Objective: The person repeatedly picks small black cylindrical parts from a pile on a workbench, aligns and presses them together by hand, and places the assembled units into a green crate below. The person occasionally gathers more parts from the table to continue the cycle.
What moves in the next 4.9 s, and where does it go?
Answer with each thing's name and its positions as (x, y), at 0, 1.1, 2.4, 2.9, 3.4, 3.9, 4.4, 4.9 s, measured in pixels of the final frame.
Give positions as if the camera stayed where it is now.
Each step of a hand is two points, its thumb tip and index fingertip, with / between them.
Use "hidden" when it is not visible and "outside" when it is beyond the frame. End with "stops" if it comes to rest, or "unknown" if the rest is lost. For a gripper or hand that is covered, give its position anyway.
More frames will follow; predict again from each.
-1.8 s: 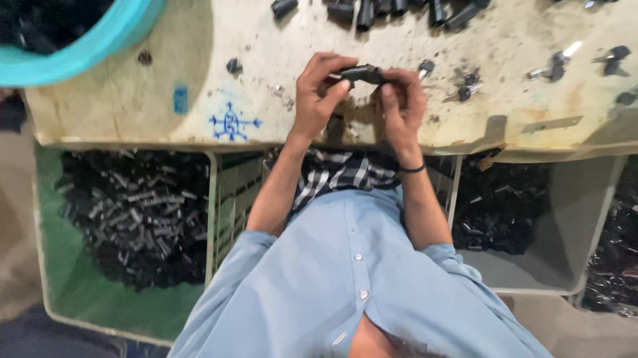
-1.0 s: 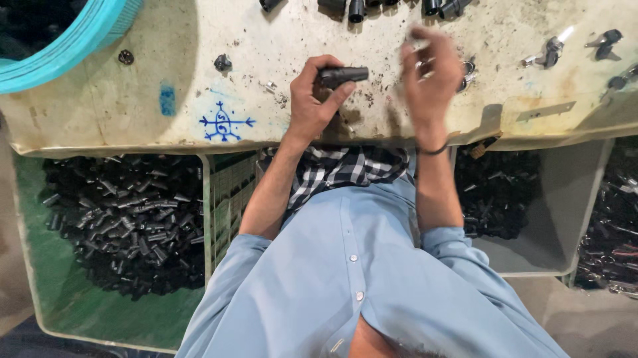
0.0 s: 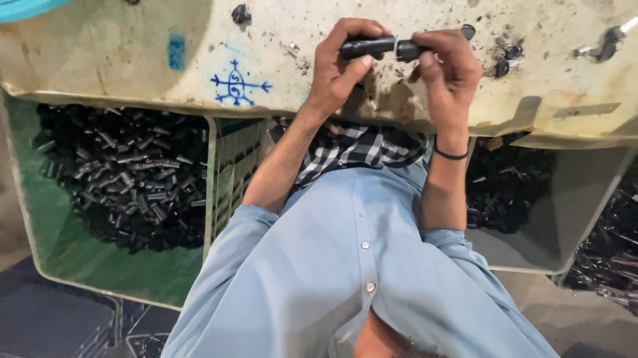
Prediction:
black cylindrical part: (354, 48) (356, 53) (345, 52) (338, 47) (329, 41) (328, 36) (336, 42) (353, 54)
black cylindrical part: (380, 45) (377, 53) (367, 52) (374, 40) (365, 25) (359, 18) (374, 32) (374, 55)
black cylindrical part: (411, 49) (399, 53) (396, 57) (422, 56) hidden hidden hidden hidden
black cylindrical part: hidden hidden hidden hidden hidden outside (411, 35) (400, 56)
left hand: (367, 57)/(372, 35) (386, 71)/(377, 38) (384, 69)/(370, 32) (376, 56)/(359, 30) (364, 40)/(345, 22) (361, 32)/(343, 15) (372, 47)/(354, 23) (392, 72)/(378, 41)
right hand: (425, 55)/(422, 40) (414, 41)/(407, 56) (414, 30)/(400, 20) (436, 51)/(429, 43) (569, 132)/(573, 125) outside (398, 49)/(419, 22) (423, 35)/(423, 27)

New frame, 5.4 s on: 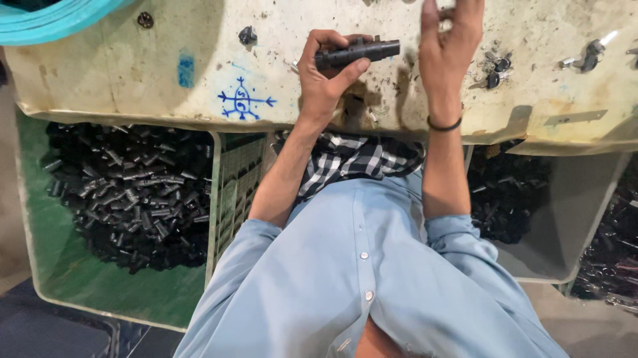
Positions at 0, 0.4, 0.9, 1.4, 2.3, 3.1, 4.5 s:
black cylindrical part: (355, 54) (354, 55) (356, 68) (357, 71) hidden hidden hidden
black cylindrical part: (383, 49) (382, 47) (379, 66) (379, 69) hidden hidden hidden
black cylindrical part: hidden (411, 3) (403, 64) (402, 68) hidden hidden hidden
black cylindrical part: hidden hidden hidden hidden hidden outside (339, 54)
left hand: (366, 65)/(347, 46) (364, 64)/(344, 46) (370, 76)/(350, 58) (343, 80)/(347, 48) (89, 154)/(60, 163) outside (350, 56)/(354, 26)
right hand: (431, 2)/outside (413, 8)/outside (427, 53)/(407, 52) (429, 61)/(412, 50) (213, 145)/(184, 126) (388, 23)/outside (352, 47)/(371, 46)

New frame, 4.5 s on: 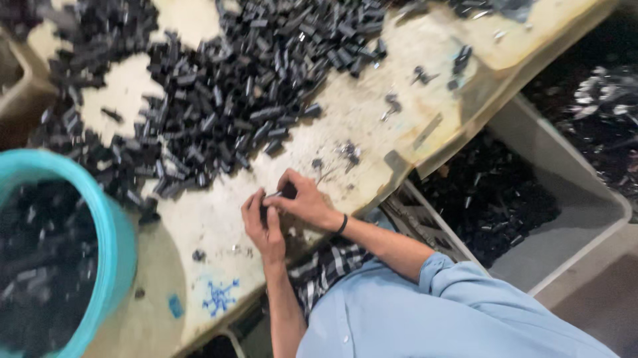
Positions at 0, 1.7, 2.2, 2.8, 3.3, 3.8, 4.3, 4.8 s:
black cylindrical part: (264, 211) (290, 217) (280, 199) (283, 200) (282, 201) (278, 198) (275, 203) (283, 206)
black cylindrical part: hidden hidden hidden hidden hidden (341, 132) (294, 194) (314, 195)
bunch of black-headed keys: (350, 153) (350, 153) (350, 153) (378, 131) (398, 115) (387, 122) stops
left hand: (271, 207)/(260, 191) (290, 220)/(286, 210) (286, 192)/(279, 189) (285, 194)/(280, 192) (284, 195)/(280, 193) (279, 195)/(276, 192) (275, 200)/(275, 196) (313, 204)/(295, 188)

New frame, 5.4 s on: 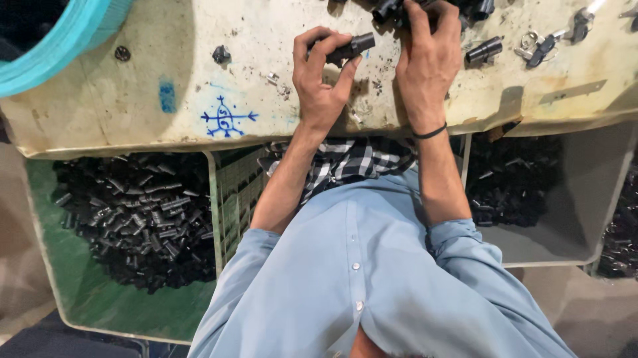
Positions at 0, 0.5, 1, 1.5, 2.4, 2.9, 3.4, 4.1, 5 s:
black cylindrical part: (327, 50) (332, 52) (337, 59) (323, 62) (334, 62) (335, 69) (341, 59) (343, 54) hidden
black cylindrical part: (358, 44) (360, 44) (364, 62) (349, 66) (358, 67) (359, 75) (364, 66) (367, 62) hidden
black cylindrical part: (431, 14) (412, 30) (387, 65) (375, 68) (383, 68) (380, 77) (385, 68) (389, 65) hidden
black cylindrical part: hidden hidden hidden hidden (415, 72) (404, 80) (409, 69) (413, 67) hidden
left hand: (357, 60)/(346, 38) (359, 60)/(348, 39) (374, 88)/(370, 49) (366, 80)/(355, 54) (374, 80)/(362, 53) (376, 88)/(367, 62) (380, 79)/(372, 53) (386, 76)/(376, 50) (136, 215)/(93, 234)
right hand: (413, 37)/(412, 0) (415, 42)/(416, 18) (392, 65)/(396, 39) (423, 60)/(456, 26) (410, 81)/(417, 60) (425, 73)/(410, 91) (419, 73)/(415, 56) (431, 65)/(418, 74) (244, 170)/(216, 144)

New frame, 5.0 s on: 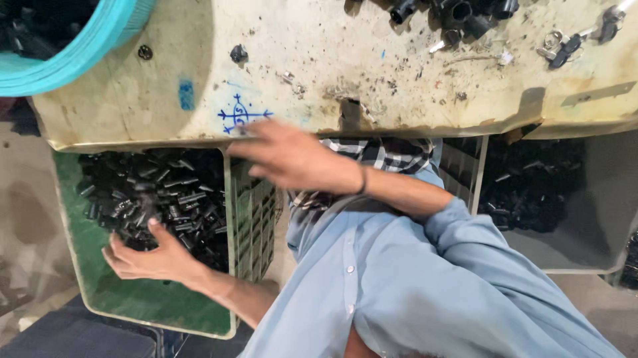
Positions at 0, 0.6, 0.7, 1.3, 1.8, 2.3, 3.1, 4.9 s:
black cylindrical part: hidden hidden hidden (460, 8) (387, 77) (222, 28) hidden hidden
left hand: (155, 208)/(114, 224) outside outside outside (381, 98)/(381, 65) (228, 39)/(218, 36) outside (422, 49)/outside
right hand: (259, 167)/(233, 141) (440, 10)/outside (435, 8)/outside (443, 13)/outside (400, 72)/(407, 65) (380, 93)/(390, 63) outside unknown

